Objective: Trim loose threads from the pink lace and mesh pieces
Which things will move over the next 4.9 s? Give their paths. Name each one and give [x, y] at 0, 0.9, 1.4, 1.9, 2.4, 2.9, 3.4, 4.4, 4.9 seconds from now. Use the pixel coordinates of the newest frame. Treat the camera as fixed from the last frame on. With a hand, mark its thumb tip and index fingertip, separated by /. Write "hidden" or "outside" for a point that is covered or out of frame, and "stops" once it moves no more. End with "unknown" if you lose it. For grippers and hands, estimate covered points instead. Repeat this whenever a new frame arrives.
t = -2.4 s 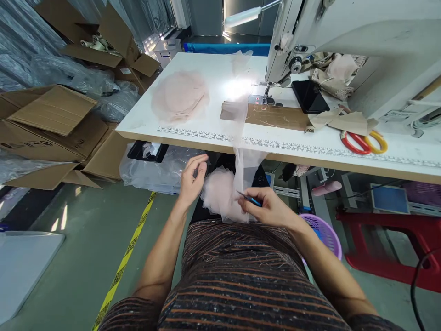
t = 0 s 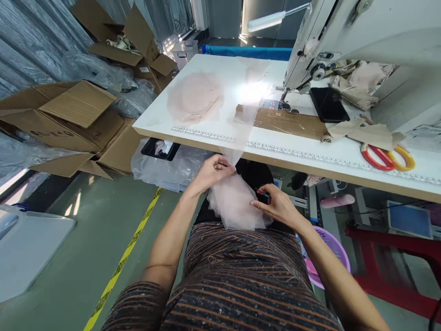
blue-handled thread snips: [267, 196] [252, 194] [246, 184] [235, 175] [235, 177] [265, 214] [279, 202] [259, 203] [241, 181]
loose stack of pink mesh pieces: [236, 201] [236, 201] [238, 207] [236, 203] [235, 206] [237, 201] [239, 202] [238, 211] [241, 208]
chain of sheer pink mesh pieces: [239, 133] [251, 134] [250, 141] [247, 138] [247, 138] [247, 138] [249, 138] [261, 150] [258, 147]
left hand: [239, 170]/[232, 165] [225, 173]/[221, 161] [235, 186]/[233, 185] [232, 184]/[231, 187] [236, 185]/[232, 190] [238, 192]/[240, 194] [238, 167]/[239, 169] [242, 198]/[235, 200] [238, 194]/[239, 194]
right hand: [251, 201]/[258, 197] [236, 194]/[238, 198] [248, 181]/[243, 194] [234, 175]/[236, 187] [234, 182]/[238, 191] [251, 219]/[259, 228] [263, 203]/[262, 212] [247, 203]/[243, 206] [241, 179]/[242, 193]

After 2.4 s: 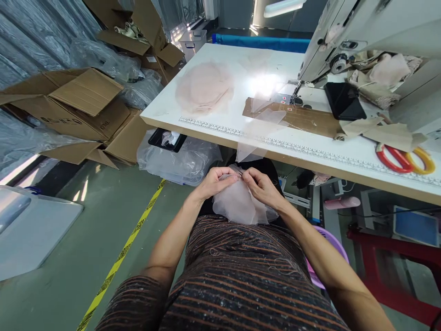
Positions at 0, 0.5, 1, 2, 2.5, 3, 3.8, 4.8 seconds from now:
blue-handled thread snips: [241, 172] [270, 211] [286, 199] [265, 199] [248, 176] [244, 183] [274, 172] [252, 176]
loose stack of pink mesh pieces: [240, 200] [241, 197] [244, 196] [243, 205] [245, 203] [242, 202] [243, 191] [246, 201]
chain of sheer pink mesh pieces: [256, 131] [256, 131] [259, 132] [271, 144] [268, 141] [267, 141] [272, 140] [254, 132]
left hand: [242, 179]/[238, 184] [243, 187]/[244, 189] [244, 162]/[245, 164] [248, 193]/[240, 194] [244, 189]/[244, 189] [244, 188]/[240, 192] [263, 200]/[256, 204] [248, 184]/[247, 183]
right hand: [241, 176]/[244, 186] [255, 214]/[262, 223] [268, 199]/[267, 208] [252, 198]/[248, 201] [248, 173]/[247, 188] [243, 180]/[250, 194] [257, 177]/[266, 177] [254, 175]/[255, 191]

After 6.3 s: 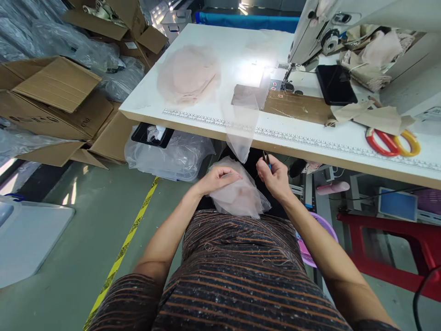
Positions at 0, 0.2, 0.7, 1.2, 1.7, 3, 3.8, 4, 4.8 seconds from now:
blue-handled thread snips: [267, 161] [262, 158] [254, 191] [250, 221] [242, 170] [251, 190] [254, 199] [246, 225] [237, 177]
chain of sheer pink mesh pieces: [243, 124] [244, 123] [239, 133] [240, 137] [240, 130] [245, 121] [236, 141] [239, 135] [238, 135]
left hand: [241, 178]/[241, 181] [244, 188]/[245, 175] [220, 157]/[220, 146] [241, 182]/[236, 181] [238, 177]/[238, 177] [238, 171]/[239, 170] [202, 146]/[244, 153] [234, 168]/[246, 157] [235, 181]/[234, 181]
right hand: [256, 163]/[255, 171] [249, 153]/[247, 153] [237, 195]/[241, 198] [240, 228]/[238, 226] [244, 168]/[237, 181] [235, 193]/[245, 193] [235, 203]/[242, 210] [238, 233]/[235, 236] [239, 173]/[240, 190]

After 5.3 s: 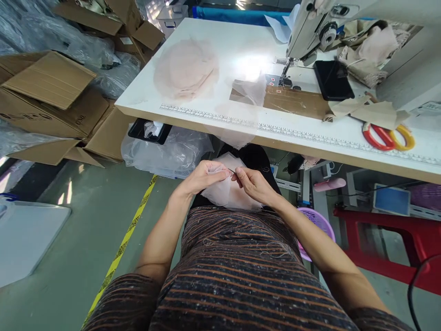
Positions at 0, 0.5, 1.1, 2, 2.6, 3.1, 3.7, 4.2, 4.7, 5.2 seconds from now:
blue-handled thread snips: [234, 174] [244, 174] [270, 165] [253, 193] [239, 165] [236, 171] [263, 177] [262, 155] [249, 193] [248, 165]
loose stack of pink mesh pieces: [231, 187] [232, 185] [237, 186] [237, 186] [237, 186] [236, 188] [235, 184] [242, 187] [231, 185] [236, 187]
chain of sheer pink mesh pieces: [240, 120] [240, 120] [240, 118] [243, 123] [240, 124] [242, 117] [242, 116] [243, 134] [239, 133] [241, 123]
left hand: [231, 175]/[227, 181] [237, 171]/[238, 170] [245, 152]/[237, 142] [239, 167]/[244, 171] [237, 173]/[235, 176] [238, 174]/[234, 179] [242, 153]/[234, 144] [241, 170]/[234, 163] [233, 150]/[237, 148] [239, 165]/[236, 167]
right hand: [235, 170]/[232, 183] [227, 185]/[237, 178] [256, 163]/[260, 161] [236, 199]/[237, 203] [240, 164]/[238, 179] [236, 169]/[241, 181] [250, 180]/[259, 181] [245, 155]/[245, 160] [234, 196]/[238, 201] [252, 165]/[245, 176]

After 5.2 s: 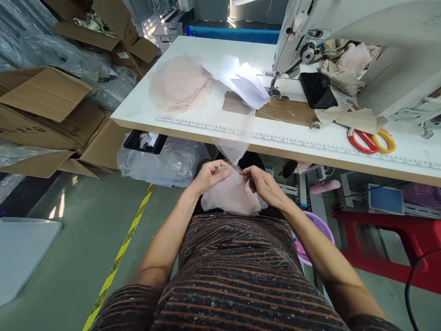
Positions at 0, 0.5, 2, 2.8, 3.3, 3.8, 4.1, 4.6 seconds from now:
blue-handled thread snips: [242, 172] [233, 166] [253, 156] [266, 150] [258, 159] [268, 184] [273, 175] [260, 153]
chain of sheer pink mesh pieces: [233, 133] [230, 132] [232, 131] [234, 131] [231, 141] [240, 141] [241, 145] [239, 138]
left hand: [234, 173]/[231, 174] [231, 173]/[231, 175] [241, 168]/[238, 170] [222, 190]/[226, 194] [230, 139]/[233, 139] [243, 130]/[247, 125] [248, 141]/[251, 133] [230, 129]/[234, 129]
right hand: [246, 173]/[240, 183] [234, 165]/[237, 180] [236, 157]/[236, 159] [245, 148]/[247, 157] [239, 160]/[239, 165] [250, 188]/[247, 192] [244, 194]/[245, 177] [250, 151]/[244, 149]

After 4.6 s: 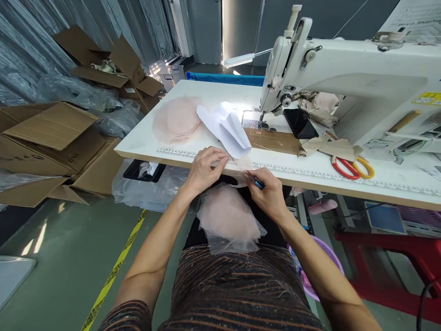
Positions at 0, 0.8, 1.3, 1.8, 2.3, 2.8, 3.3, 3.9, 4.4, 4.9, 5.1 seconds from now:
blue-handled thread snips: [256, 181] [260, 180] [243, 190] [230, 191] [227, 189] [242, 205] [267, 199] [248, 141] [282, 144] [281, 146] [281, 149]
loose stack of pink mesh pieces: [228, 216] [228, 216] [228, 216] [228, 216] [228, 216] [225, 225] [233, 216] [238, 220] [190, 194] [206, 209] [212, 214]
chain of sheer pink mesh pieces: [236, 168] [235, 204] [221, 203] [218, 210] [215, 211] [214, 219] hidden hidden hidden hidden hidden
white paper pattern pieces: [227, 129] [227, 129] [227, 129] [227, 129] [227, 129] [227, 129] [227, 129] [228, 147] [255, 146] stops
left hand: [228, 160]/[231, 159] [221, 176]/[225, 182] [228, 192]/[220, 187] [226, 196]/[224, 197] [224, 196]/[222, 198] [230, 200]/[227, 202] [231, 214]/[216, 186] [232, 218]/[228, 212] [182, 188]/[182, 190] unknown
right hand: [247, 179]/[241, 176] [244, 182]/[241, 188] [243, 196]/[236, 195] [232, 190]/[233, 204] [227, 191]/[229, 201] [226, 219]/[237, 213] [251, 201]/[260, 203] [239, 147]/[244, 138] [273, 153]/[276, 141] stops

